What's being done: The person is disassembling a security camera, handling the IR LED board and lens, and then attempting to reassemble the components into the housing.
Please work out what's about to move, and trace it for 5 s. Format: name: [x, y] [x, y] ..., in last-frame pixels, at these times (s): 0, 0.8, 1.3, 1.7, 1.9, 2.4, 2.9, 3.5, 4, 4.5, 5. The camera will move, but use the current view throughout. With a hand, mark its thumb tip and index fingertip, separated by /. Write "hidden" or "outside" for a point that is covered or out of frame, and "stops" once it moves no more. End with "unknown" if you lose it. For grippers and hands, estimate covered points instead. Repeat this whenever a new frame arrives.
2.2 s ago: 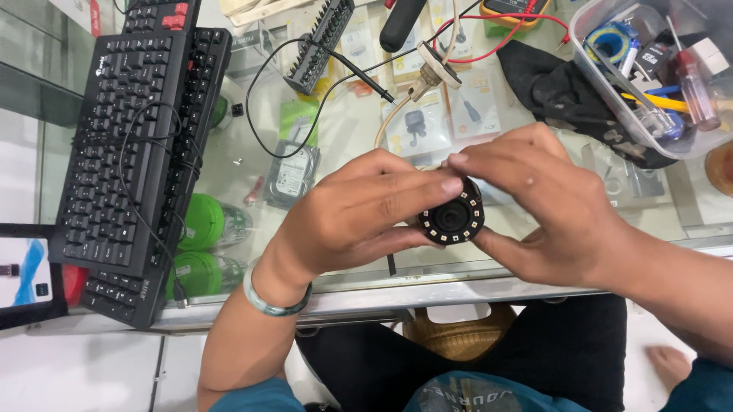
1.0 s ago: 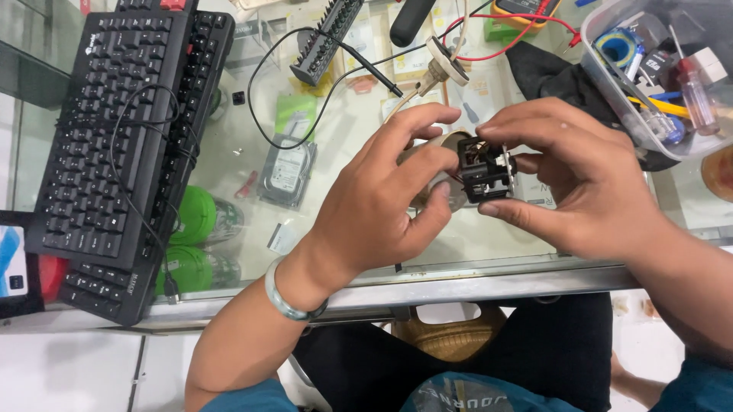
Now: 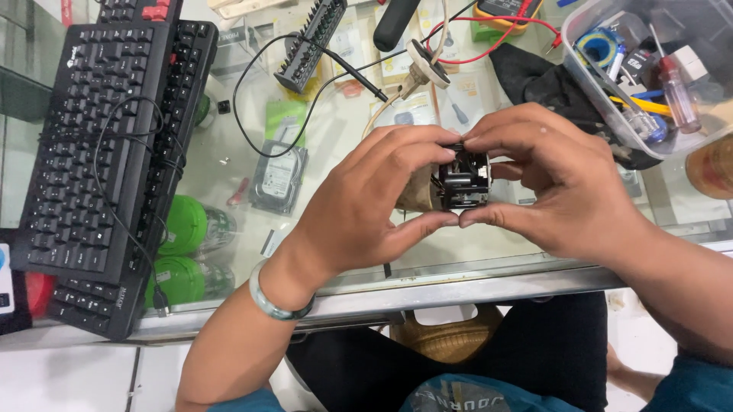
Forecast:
black camera lens module with IR LED ring: [463, 180] [492, 121] hidden outside outside outside outside outside outside outside hidden
beige camera housing with mount and cable: [419, 189] [442, 156] outside outside outside outside outside outside [571, 41] outside outside
left hand: [463, 218]/[451, 159] [493, 165]/[494, 98] unknown
right hand: [466, 222]/[471, 149] [513, 167]/[510, 71] unknown

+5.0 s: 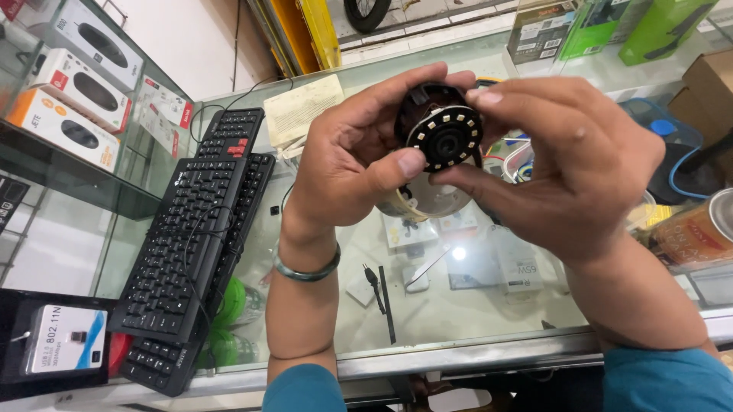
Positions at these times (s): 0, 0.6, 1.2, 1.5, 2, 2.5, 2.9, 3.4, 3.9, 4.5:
black camera lens module with IR LED ring: [439, 127] [435, 118] [436, 120] [445, 107] [446, 102] [443, 96] [451, 93] [446, 99] [444, 100] [441, 105]
beige camera housing with mount and cable: [421, 192] [422, 180] [425, 181] [431, 172] [421, 168] [424, 159] [431, 156] [427, 157] [424, 160] [426, 169]
left hand: [422, 153]/[440, 70] [416, 135]/[436, 62] [416, 131]/[447, 68] [422, 118]/[441, 53] [423, 107]/[443, 61] [433, 110]/[439, 70] [433, 112]/[459, 84] [442, 116]/[452, 107] [440, 149]/[412, 49] [452, 145]/[435, 75]
right hand: [429, 170]/[487, 100] [474, 120]/[477, 87] [472, 128]/[488, 97] [481, 104]/[487, 65] [476, 103]/[455, 71] [470, 99]/[465, 65] [480, 95]/[470, 67] [473, 105]/[463, 77] [474, 105]/[469, 74] [468, 107]/[458, 88]

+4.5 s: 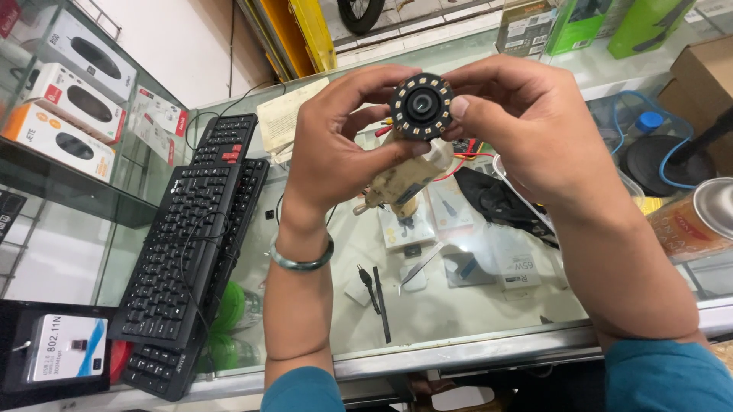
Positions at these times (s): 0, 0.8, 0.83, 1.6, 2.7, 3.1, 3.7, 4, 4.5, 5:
black camera lens module with IR LED ring: [421, 106] [414, 140] [413, 145] [400, 232] [417, 250] [417, 245] [424, 249] [427, 243] [424, 245] [420, 242]
beige camera housing with mount and cable: [409, 169] [405, 204] [406, 207] [418, 256] [435, 254] [436, 252] [437, 253] [435, 247] [425, 252] [429, 251]
left hand: [434, 145]/[413, 77] [431, 166]/[421, 112] [430, 172]/[420, 120] [401, 254]/[393, 208] [414, 276]/[405, 230] [416, 272]/[405, 227] [417, 273]/[412, 224] [426, 273]/[415, 224] [431, 278]/[409, 223] [415, 258]/[406, 210]
right hand: [447, 107]/[438, 88] [432, 176]/[447, 119] [433, 183]/[443, 129] [418, 250]/[420, 211] [425, 271]/[422, 238] [426, 269]/[423, 238] [424, 275]/[422, 241] [430, 259]/[430, 235] [430, 264]/[428, 236] [425, 269]/[424, 238]

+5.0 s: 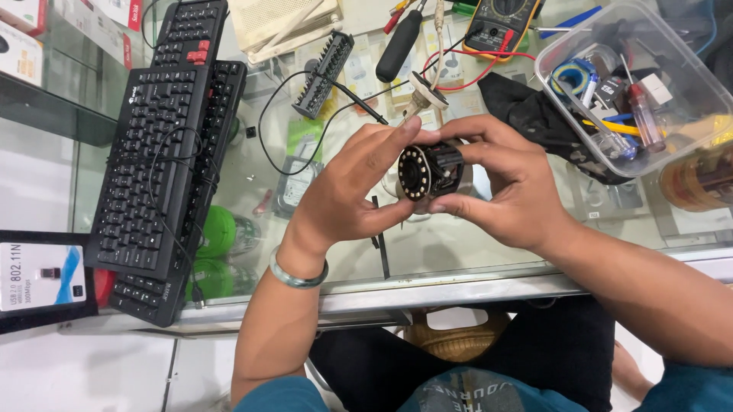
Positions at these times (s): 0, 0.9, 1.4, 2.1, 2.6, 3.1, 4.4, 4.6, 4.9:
black camera lens module with IR LED ring: [431, 171] [427, 187] [429, 186] [425, 178] [427, 174] [423, 169] [435, 159] [435, 168] [436, 179]
beige camera housing with mount and cable: [441, 183] [458, 186] [461, 184] [460, 182] [454, 167] [458, 177] [442, 193] [435, 197] [414, 196]
left hand: [422, 190]/[415, 126] [429, 212]/[387, 112] [433, 220]/[390, 109] [429, 206]/[374, 103] [428, 204]/[368, 96] [422, 198]/[354, 92] [428, 214]/[419, 127] [439, 210]/[416, 139] [446, 222]/[420, 156]
right hand: [435, 206]/[435, 166] [426, 233]/[460, 175] [433, 236]/[461, 175] [430, 225]/[456, 151] [435, 201]/[436, 178] [439, 201]/[464, 123] [461, 182]/[459, 126] [465, 189]/[465, 138] [470, 196]/[468, 147]

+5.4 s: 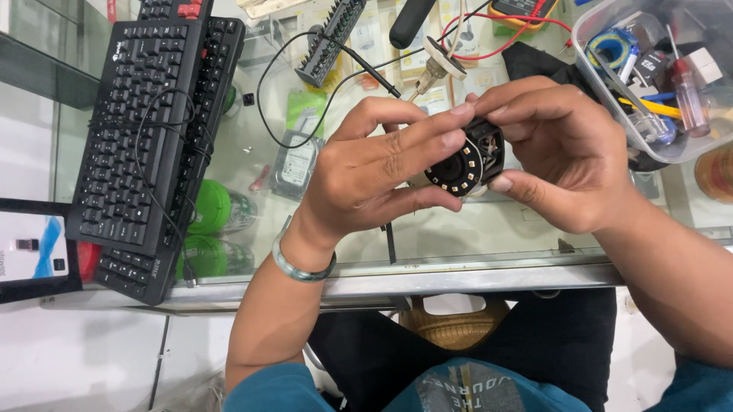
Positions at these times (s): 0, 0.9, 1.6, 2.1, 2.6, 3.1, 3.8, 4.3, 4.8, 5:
black camera lens module with IR LED ring: [465, 157] [473, 166] [462, 165] [455, 178] [449, 178] [448, 177] [458, 160] [470, 159] [471, 149] [469, 149]
beige camera housing with mount and cable: [441, 180] [478, 169] [504, 142] [508, 141] [502, 141] [494, 138] [426, 174] [429, 183] [436, 186] [440, 190]
left hand: [464, 200]/[456, 138] [454, 193]/[449, 147] [448, 228]/[435, 120] [435, 207]/[437, 150] [429, 207]/[435, 153] [437, 216]/[435, 151] [462, 214]/[434, 105] [467, 232]/[465, 148] [449, 163]/[456, 129] [446, 166]/[452, 130]
right hand: [501, 180]/[503, 119] [492, 195]/[508, 143] [481, 200]/[487, 190] [480, 205]/[470, 213] [470, 202]/[466, 211] [464, 200]/[470, 205] [445, 189]/[484, 159] [450, 199]/[501, 149] [471, 191]/[498, 119] [468, 193]/[496, 117]

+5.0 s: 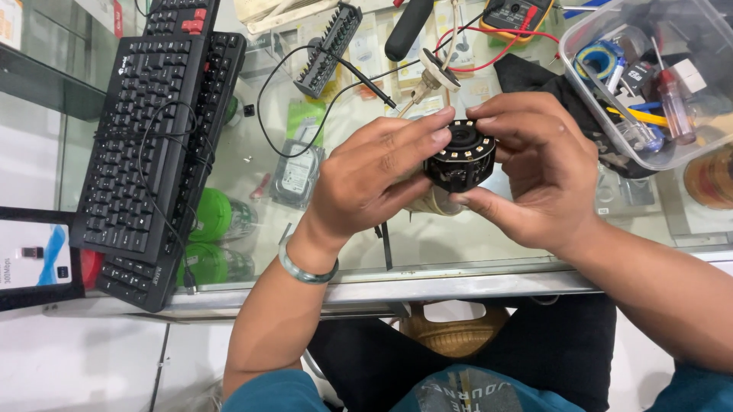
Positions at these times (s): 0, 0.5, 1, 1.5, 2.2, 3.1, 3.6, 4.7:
black camera lens module with IR LED ring: [460, 156] [453, 161] [456, 170] [464, 202] [466, 206] [451, 190] [448, 181] [458, 199]
beige camera housing with mount and cable: [433, 196] [434, 198] [438, 205] [447, 200] [446, 204] [424, 212] [420, 208] [428, 220]
left hand: [438, 172]/[442, 137] [429, 179]/[435, 146] [433, 188]/[439, 156] [434, 197]/[447, 198] [435, 197]/[445, 197] [423, 197]/[435, 174] [417, 190]/[436, 171] [435, 192]/[456, 189]
right hand: [460, 198]/[486, 125] [483, 174]/[475, 134] [464, 170]/[480, 144] [462, 205]/[508, 185] [471, 210]/[511, 189] [470, 192]/[487, 164] [462, 219]/[481, 147] [483, 250]/[489, 189]

